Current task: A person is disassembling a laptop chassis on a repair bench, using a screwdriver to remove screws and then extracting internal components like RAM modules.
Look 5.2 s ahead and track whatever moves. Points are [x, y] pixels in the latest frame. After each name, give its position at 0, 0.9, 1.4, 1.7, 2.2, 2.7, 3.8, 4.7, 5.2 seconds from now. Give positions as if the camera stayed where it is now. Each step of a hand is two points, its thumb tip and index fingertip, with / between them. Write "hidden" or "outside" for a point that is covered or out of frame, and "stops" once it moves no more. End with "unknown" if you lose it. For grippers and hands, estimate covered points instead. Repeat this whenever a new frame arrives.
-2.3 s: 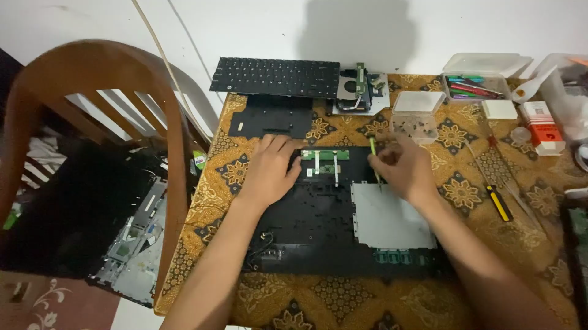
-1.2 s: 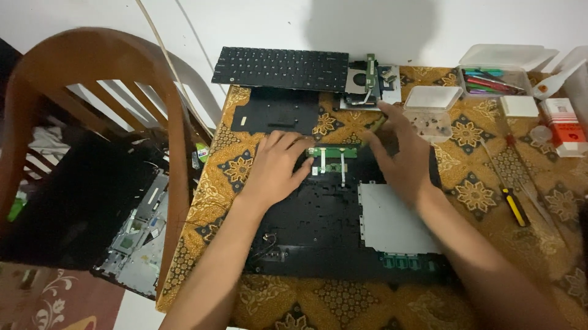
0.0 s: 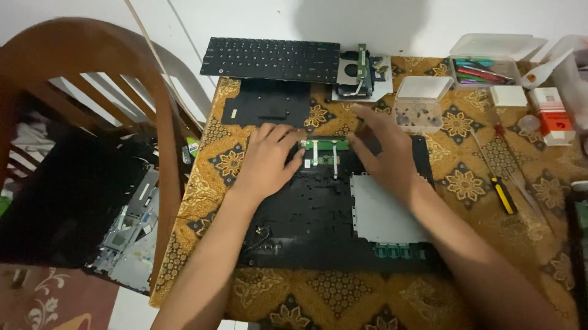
green precision screwdriver: [356, 125] [361, 125] [358, 126] [358, 127] [357, 127] [359, 123] [363, 123] [411, 91] [458, 71]
right hand: [350, 136]/[353, 107] [354, 137]/[362, 99] [352, 140]/[358, 102] [349, 142]/[355, 105] [353, 139]/[358, 106] [356, 137]/[363, 103] [354, 134]/[363, 97] [404, 100]/[429, 62] [445, 80]/[490, 39]

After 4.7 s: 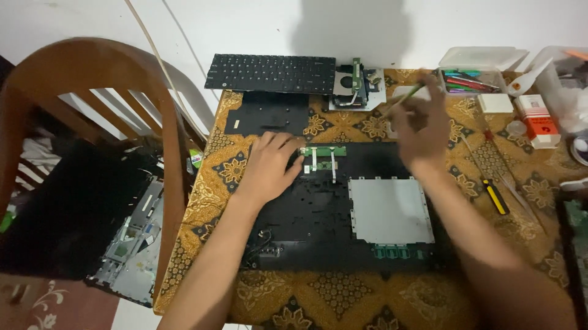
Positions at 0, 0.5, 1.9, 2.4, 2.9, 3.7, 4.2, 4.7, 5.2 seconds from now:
green precision screwdriver: [402, 99] [444, 80] [471, 94] [451, 100] [451, 105] [382, 117] [364, 128] [353, 123] [352, 125]
right hand: [396, 107]/[417, 73] [433, 89]/[471, 52] [449, 91]/[493, 75] [413, 114]/[433, 102] [415, 111]/[430, 108] [367, 126]/[390, 99] [350, 134]/[366, 107] [344, 134]/[349, 106] [347, 138]/[349, 109]

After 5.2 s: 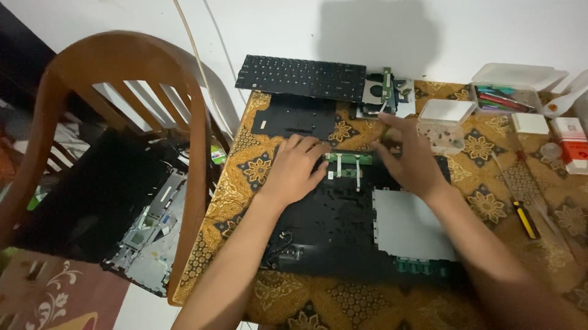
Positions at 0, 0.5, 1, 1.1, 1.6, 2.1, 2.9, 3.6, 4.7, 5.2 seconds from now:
green precision screwdriver: [381, 134] [378, 138] [384, 131] [383, 132] [379, 136] [381, 136] [383, 134] [384, 134] [408, 118] [462, 105]
right hand: [375, 147]/[380, 117] [371, 145]/[373, 119] [379, 143]/[385, 109] [374, 145]/[383, 109] [372, 146]/[377, 115] [373, 146]/[382, 115] [376, 144]/[387, 110] [378, 143]/[389, 111] [397, 133]/[424, 93] [443, 124]/[449, 96]

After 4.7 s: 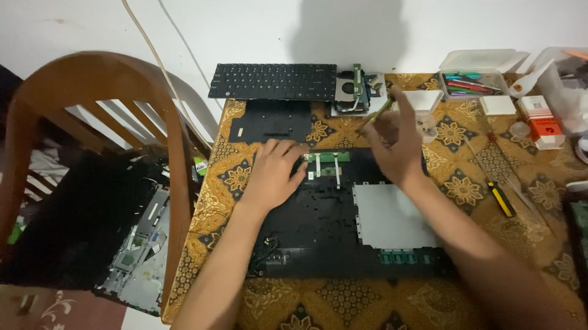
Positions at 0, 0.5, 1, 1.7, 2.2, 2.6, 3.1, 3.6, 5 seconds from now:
green precision screwdriver: [378, 113] [428, 95] [436, 77] [310, 126] [307, 130] [301, 134] [303, 135] [301, 137] [303, 129]
left hand: [306, 163]/[304, 152] [304, 163]/[306, 150] [302, 163]/[305, 150] [281, 160]/[287, 152] [283, 161]/[286, 149] [281, 161]/[286, 150] [280, 159]/[287, 151] [282, 159]/[287, 152] [283, 157]/[280, 153]
right hand: [369, 128]/[389, 87] [413, 115]/[415, 87] [417, 92]/[417, 73] [303, 136]/[308, 103] [303, 139]/[307, 108] [300, 142]/[294, 112] [299, 144]/[298, 114] [299, 146]/[294, 120] [299, 142]/[298, 104]

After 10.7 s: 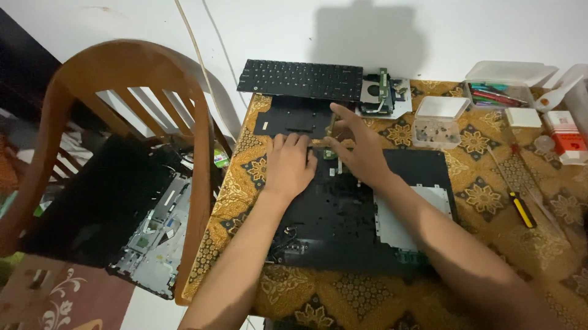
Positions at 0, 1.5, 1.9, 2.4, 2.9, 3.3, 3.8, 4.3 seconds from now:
green precision screwdriver: [332, 126] [332, 127] [333, 126] [338, 123] [352, 117] [341, 133] [338, 141] [491, 112]
left hand: [309, 151]/[308, 145] [309, 152]/[308, 147] [308, 151]/[309, 146] [321, 155]/[319, 146] [324, 144]/[322, 145] [329, 144]/[321, 142] [341, 157]/[330, 154] [321, 142]/[316, 146]
right hand: [329, 137]/[335, 104] [330, 140]/[335, 105] [332, 138]/[339, 104] [334, 136]/[347, 101] [353, 124]/[348, 109] [325, 145]/[328, 138] [331, 149]/[331, 159] [474, 126]/[472, 126]

